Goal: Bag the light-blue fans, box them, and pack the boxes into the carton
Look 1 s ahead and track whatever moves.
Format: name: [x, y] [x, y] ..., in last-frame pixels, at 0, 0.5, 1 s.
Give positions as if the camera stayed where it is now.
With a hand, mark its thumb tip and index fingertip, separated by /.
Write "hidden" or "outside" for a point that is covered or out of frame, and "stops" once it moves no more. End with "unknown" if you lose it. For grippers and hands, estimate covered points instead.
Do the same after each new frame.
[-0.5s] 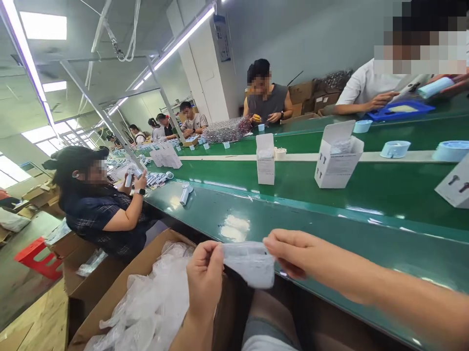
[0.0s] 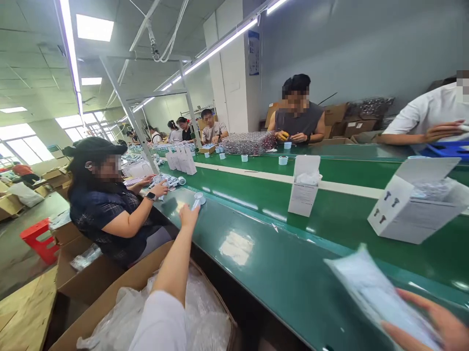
light-blue handheld fan: [359, 317] [394, 296] [394, 296]
bubble-wrap bag: [357, 316] [392, 295] [392, 295]
light-blue handheld fan: [197, 203] [243, 238] [282, 349]
left hand: [203, 207]/[200, 210] [235, 254]/[236, 264] [204, 326]/[195, 321]

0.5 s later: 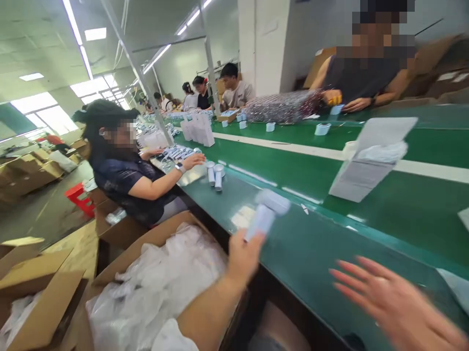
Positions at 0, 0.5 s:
light-blue handheld fan: [264, 214] [296, 320]
left hand: [255, 231]/[255, 240] [217, 284]/[209, 280]

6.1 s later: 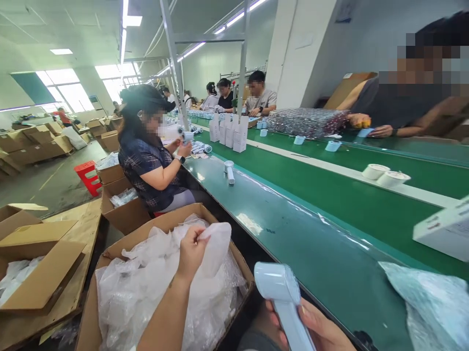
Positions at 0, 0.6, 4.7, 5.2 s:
light-blue handheld fan: hidden [312, 325] [349, 339] outside
bubble-wrap bag: [215, 246] [260, 270] [349, 339] outside
left hand: [207, 235]/[205, 234] [266, 244]/[259, 246] unknown

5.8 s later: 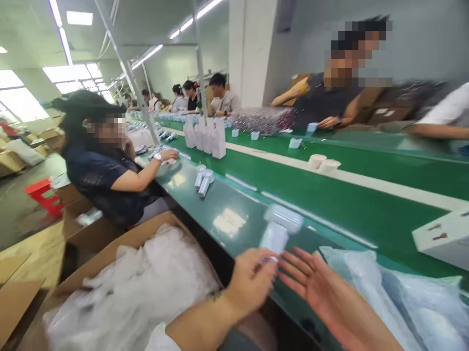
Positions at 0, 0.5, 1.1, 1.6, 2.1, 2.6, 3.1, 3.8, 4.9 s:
light-blue handheld fan: [277, 232] outside outside outside outside outside outside outside outside
bubble-wrap bag: hidden hidden hidden hidden hidden [209, 303] [223, 303] [235, 303] [248, 302]
left hand: [272, 265]/[277, 259] [204, 286]/[198, 283] [201, 296]/[202, 294] [162, 258]/[162, 255] [178, 292]/[183, 290] [210, 312]/[206, 309] [243, 344]/[233, 341] [253, 341]/[243, 329] [246, 327]/[257, 329]
right hand: [312, 258]/[295, 254] [249, 341]/[246, 320] outside outside outside/[233, 341] outside/[227, 336] outside outside outside

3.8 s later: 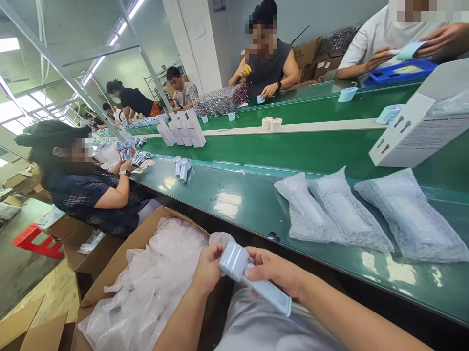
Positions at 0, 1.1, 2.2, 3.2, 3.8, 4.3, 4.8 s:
light-blue handheld fan: [252, 277] [269, 278] [299, 278] [288, 264] [297, 274] [298, 251] [367, 163]
bubble-wrap bag: [221, 242] [226, 235] [309, 310] [288, 287] [280, 277] [296, 230] [374, 166]
left hand: [236, 258]/[230, 255] [228, 249]/[234, 247] unknown
right hand: [247, 278]/[236, 262] [259, 270]/[252, 258] [321, 282]/[327, 295] [323, 266]/[308, 264] [289, 290]/[281, 268] [305, 285]/[293, 240] unknown

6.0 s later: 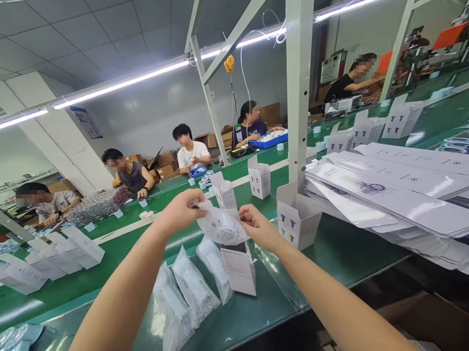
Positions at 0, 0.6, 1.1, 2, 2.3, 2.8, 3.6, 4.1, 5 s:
light-blue handheld fan: [171, 305] [171, 305] [171, 305] [171, 305] [171, 305] [171, 305] [171, 305] [171, 305] [145, 281]
bubble-wrap bag: [171, 305] [171, 305] [171, 305] [171, 305] [171, 305] [171, 305] [171, 305] [171, 305] [144, 280]
light-blue handheld fan: [220, 224] [233, 240] [237, 227] [237, 228] [241, 230] [242, 231] [198, 203] stops
bubble-wrap bag: [221, 225] [233, 242] [237, 229] [238, 229] [241, 231] [242, 232] [198, 203] stops
small white product box: [239, 265] [249, 260] [243, 252] [240, 246] [244, 246] [243, 244] [199, 211] [203, 208] [203, 208]
small white product box: [86, 251] [86, 251] [86, 251] [86, 251] [86, 251] [86, 251] [110, 247] [127, 238] [174, 235]
left hand: [205, 215]/[203, 209] [220, 227]/[228, 234] [226, 211]/[237, 214] [222, 224]/[229, 216] [232, 245]/[230, 232] [236, 241]/[230, 231] [95, 255]/[96, 248] [112, 243]/[113, 243] [143, 282]/[146, 267]
right hand: [235, 220]/[236, 217] [241, 258]/[241, 235] [242, 248]/[245, 231] [233, 231]/[227, 217] [243, 229]/[238, 224] [238, 226]/[233, 211] [192, 214]/[193, 204] [182, 215]/[183, 206] [167, 239]/[160, 219]

